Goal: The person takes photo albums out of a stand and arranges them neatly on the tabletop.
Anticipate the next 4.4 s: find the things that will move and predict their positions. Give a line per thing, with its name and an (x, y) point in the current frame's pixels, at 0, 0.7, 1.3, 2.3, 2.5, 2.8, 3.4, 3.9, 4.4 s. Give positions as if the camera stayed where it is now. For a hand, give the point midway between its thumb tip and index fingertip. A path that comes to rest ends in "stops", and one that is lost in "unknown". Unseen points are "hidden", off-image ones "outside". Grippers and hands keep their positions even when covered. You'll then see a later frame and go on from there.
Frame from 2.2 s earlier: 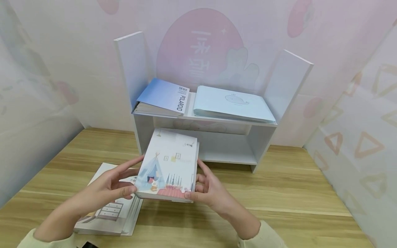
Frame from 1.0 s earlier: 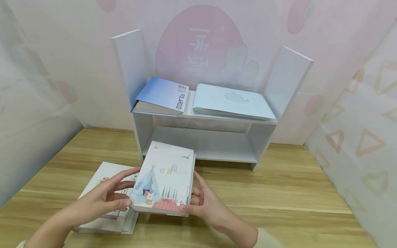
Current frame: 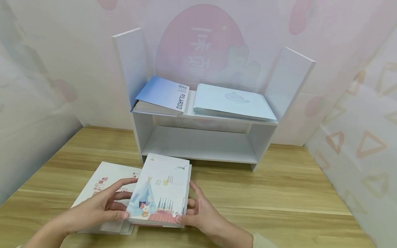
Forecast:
white photo album with teepee illustration: (160, 189) (159, 195) (159, 196) (158, 198) (158, 199) (157, 199) (155, 200) stops
left hand: (127, 194) (128, 200) (129, 201) (129, 203) (129, 204) (128, 204) (127, 200) (117, 193) (121, 180)
right hand: (180, 197) (177, 201) (176, 204) (177, 207) (177, 208) (178, 209) (182, 216) (187, 209) (193, 193)

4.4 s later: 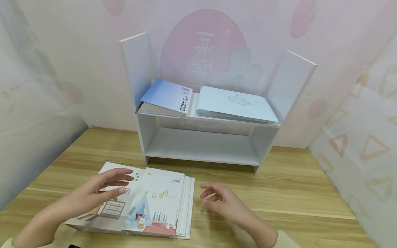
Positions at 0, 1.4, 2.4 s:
left hand: (124, 180) (124, 133) unknown
right hand: (196, 193) (194, 148) unknown

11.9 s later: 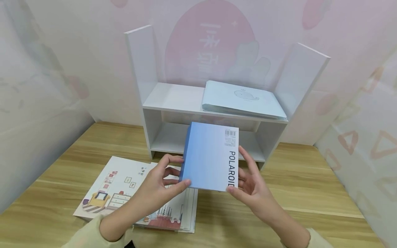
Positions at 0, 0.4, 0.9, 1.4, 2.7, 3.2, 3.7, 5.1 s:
blue Polaroid photo album: (212, 156) (213, 164) (217, 170) (219, 177) (220, 194) (220, 196) (221, 198) (220, 201)
left hand: (183, 171) (187, 178) (191, 183) (194, 189) (197, 207) (197, 209) (198, 211) (199, 212)
right hand: (228, 167) (231, 173) (235, 178) (235, 185) (235, 197) (234, 199) (235, 201) (234, 208)

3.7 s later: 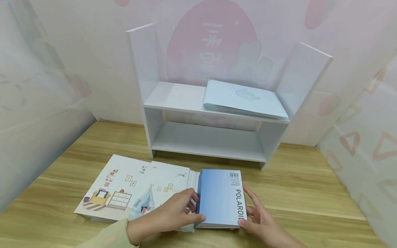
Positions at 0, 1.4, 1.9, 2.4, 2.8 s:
left hand: (198, 210) (199, 212) (199, 207) (189, 180) unknown
right hand: (235, 201) (234, 208) (239, 202) (259, 175) unknown

